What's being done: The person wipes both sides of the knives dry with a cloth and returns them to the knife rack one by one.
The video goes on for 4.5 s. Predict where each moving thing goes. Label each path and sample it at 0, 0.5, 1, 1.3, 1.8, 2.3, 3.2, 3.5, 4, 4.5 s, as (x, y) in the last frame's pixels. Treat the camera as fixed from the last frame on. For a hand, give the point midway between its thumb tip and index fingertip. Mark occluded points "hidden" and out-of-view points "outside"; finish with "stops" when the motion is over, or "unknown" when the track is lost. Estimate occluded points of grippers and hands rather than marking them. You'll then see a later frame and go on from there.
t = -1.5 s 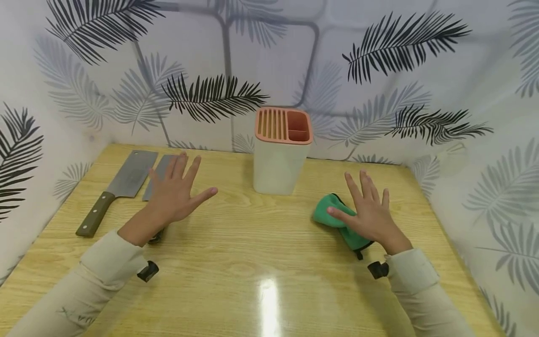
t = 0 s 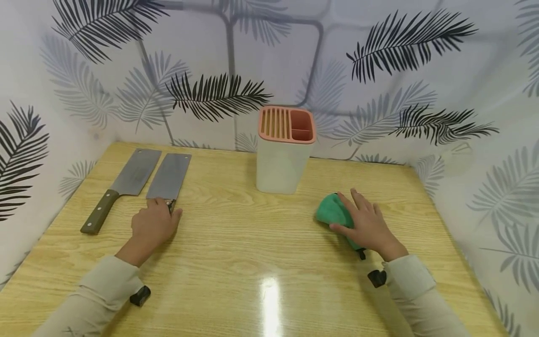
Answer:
cleaver with black handle: (167, 183) (167, 183) (167, 184) (164, 182) (163, 179) (169, 165) (183, 160) (190, 158) (196, 155) (207, 155)
green cloth with black trim: (339, 216) (338, 217) (338, 217) (337, 217) (336, 216) (332, 221) (318, 210) (316, 202) (317, 187) (319, 176)
left hand: (177, 203) (179, 206) (175, 205) (172, 198) (169, 199) (173, 187) (187, 187) (197, 187) (202, 189) (213, 192)
right hand: (331, 206) (330, 211) (335, 212) (335, 212) (338, 212) (335, 213) (319, 204) (318, 195) (320, 182) (323, 173)

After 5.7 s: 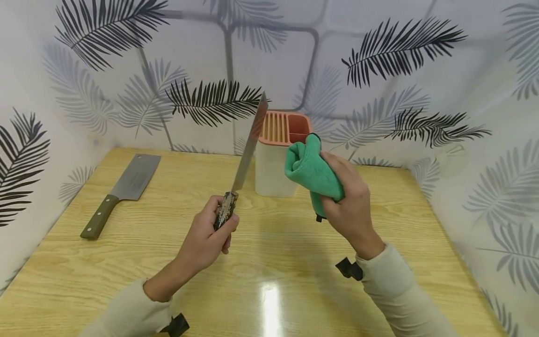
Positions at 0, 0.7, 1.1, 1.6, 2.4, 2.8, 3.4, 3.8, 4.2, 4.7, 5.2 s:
cleaver with black handle: (243, 167) (259, 181) (268, 183) (269, 187) (280, 196) (275, 192) (275, 184) (284, 198) (281, 195) (273, 186) (273, 181)
green cloth with black trim: (314, 171) (299, 173) (283, 180) (268, 193) (294, 134) (281, 158) (274, 179) (299, 131) (290, 146) (275, 175) (267, 203)
left hand: (241, 208) (253, 220) (260, 224) (265, 229) (270, 240) (268, 233) (267, 229) (272, 242) (271, 238) (268, 229) (266, 229)
right hand: (318, 168) (312, 172) (297, 178) (266, 196) (289, 144) (279, 164) (272, 182) (295, 141) (287, 154) (271, 183) (271, 201)

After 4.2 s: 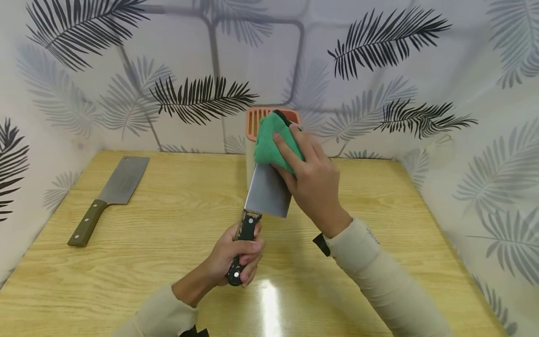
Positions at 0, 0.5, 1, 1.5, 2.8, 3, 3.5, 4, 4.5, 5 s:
cleaver with black handle: (269, 192) (262, 183) (262, 177) (275, 183) (259, 150) (257, 147) (270, 154) (272, 156) (276, 158) (286, 173)
green cloth with black trim: (277, 141) (264, 171) (256, 200) (292, 139) (262, 199) (260, 207) (273, 208) (271, 218) (270, 226) (281, 169)
left hand: (261, 236) (257, 226) (255, 226) (274, 217) (257, 193) (255, 191) (262, 200) (264, 197) (269, 201) (282, 224)
right hand: (274, 150) (260, 180) (260, 198) (294, 145) (255, 205) (253, 216) (270, 206) (268, 217) (275, 216) (287, 163)

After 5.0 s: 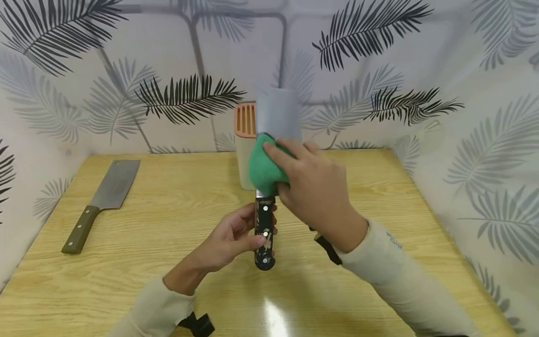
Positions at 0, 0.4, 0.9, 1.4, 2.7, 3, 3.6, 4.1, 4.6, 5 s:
cleaver with black handle: (275, 168) (264, 169) (279, 187) (266, 173) (257, 160) (254, 157) (264, 173) (261, 169) (258, 175) (263, 182)
green cloth with black trim: (269, 166) (257, 169) (272, 120) (255, 158) (253, 152) (249, 172) (268, 128) (263, 160) (263, 182) (271, 133)
left hand: (273, 220) (266, 213) (271, 225) (263, 212) (260, 198) (262, 198) (271, 213) (270, 212) (272, 216) (276, 225)
right hand: (275, 159) (255, 179) (270, 139) (252, 169) (257, 163) (257, 178) (272, 141) (271, 166) (272, 181) (279, 142)

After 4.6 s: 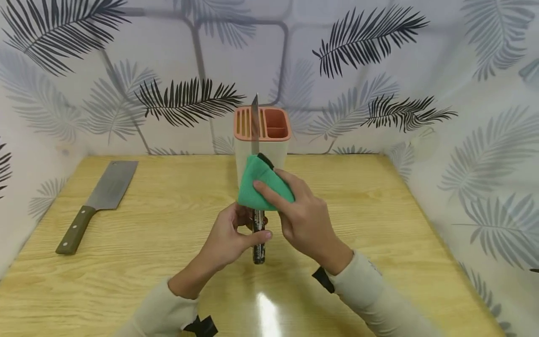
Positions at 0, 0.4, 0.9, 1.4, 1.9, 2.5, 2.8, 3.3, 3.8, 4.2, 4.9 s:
cleaver with black handle: (258, 178) (263, 185) (271, 190) (283, 191) (284, 184) (263, 167) (257, 171) (265, 177) (258, 175) (276, 190) (269, 184)
green cloth with black trim: (263, 185) (271, 137) (294, 120) (301, 119) (323, 126) (264, 170) (268, 167) (284, 148) (272, 183) (311, 125) (288, 141)
left hand: (271, 219) (274, 228) (277, 238) (283, 237) (288, 233) (267, 201) (272, 208) (274, 220) (271, 219) (277, 232) (275, 229)
right hand: (272, 185) (280, 146) (293, 111) (303, 110) (327, 119) (272, 173) (275, 172) (283, 157) (276, 184) (308, 138) (291, 150)

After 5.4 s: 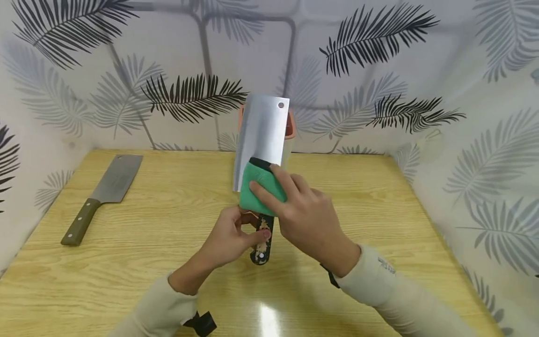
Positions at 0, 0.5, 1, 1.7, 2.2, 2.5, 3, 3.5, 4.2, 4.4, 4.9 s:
cleaver with black handle: (259, 171) (277, 178) (261, 175) (262, 175) (278, 183) (264, 169) (237, 151) (255, 157) (258, 160) (254, 157) (230, 152)
green cloth with black trim: (264, 188) (296, 114) (266, 148) (256, 175) (296, 122) (266, 176) (257, 221) (273, 196) (269, 208) (270, 211) (296, 220)
left hand: (273, 218) (276, 223) (271, 216) (271, 218) (277, 223) (272, 213) (257, 194) (268, 205) (273, 214) (268, 213) (249, 201)
right hand: (272, 185) (295, 127) (273, 152) (261, 172) (296, 132) (270, 179) (260, 221) (278, 196) (273, 208) (274, 213) (295, 215)

